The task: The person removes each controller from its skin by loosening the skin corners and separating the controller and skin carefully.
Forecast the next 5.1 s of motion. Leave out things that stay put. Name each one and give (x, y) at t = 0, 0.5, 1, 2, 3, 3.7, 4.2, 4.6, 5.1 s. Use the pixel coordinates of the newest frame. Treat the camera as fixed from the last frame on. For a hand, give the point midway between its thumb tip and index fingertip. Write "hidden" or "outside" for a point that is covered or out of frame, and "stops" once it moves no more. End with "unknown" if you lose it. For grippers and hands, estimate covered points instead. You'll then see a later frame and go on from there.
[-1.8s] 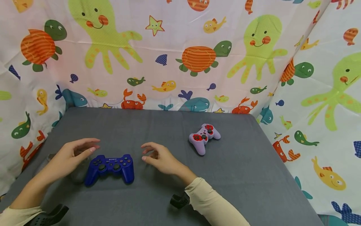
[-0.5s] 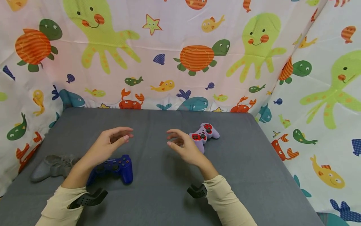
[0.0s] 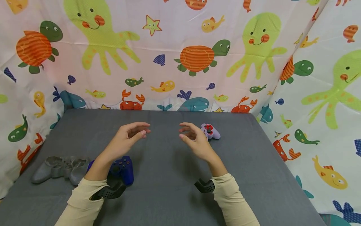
red controller with lavender skin: (205, 134) (205, 134) (205, 134) (205, 137) (186, 145) (188, 152) (188, 156) (188, 158) (189, 155)
left hand: (151, 129) (167, 132) (189, 143) (194, 141) (171, 145) (177, 146) (181, 156) (177, 160) (177, 154)
right hand: (181, 130) (201, 122) (216, 124) (217, 133) (201, 143) (197, 149) (197, 154) stops

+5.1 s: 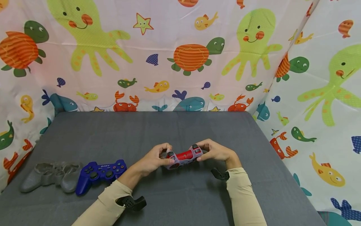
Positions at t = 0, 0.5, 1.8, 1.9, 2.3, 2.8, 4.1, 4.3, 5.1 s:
red controller with lavender skin: (184, 158) (183, 153) (181, 156) (180, 157) (182, 158) (180, 157) (179, 150) stops
left hand: (173, 157) (171, 155) (173, 149) (173, 149) (174, 150) (172, 151) (170, 144) stops
right hand: (194, 155) (195, 152) (191, 150) (192, 152) (197, 152) (195, 149) (197, 146) stops

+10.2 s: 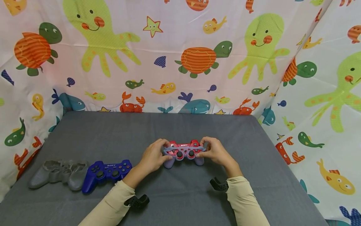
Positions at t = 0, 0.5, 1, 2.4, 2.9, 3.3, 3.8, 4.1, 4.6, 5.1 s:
left hand: (173, 152) (173, 153) (173, 153) (180, 145) (179, 151) (179, 151) (179, 151) (179, 150) (178, 150) (175, 147)
right hand: (199, 151) (200, 151) (200, 150) (196, 148) (196, 148) (195, 146) (193, 144) (194, 146) (193, 147) (197, 145)

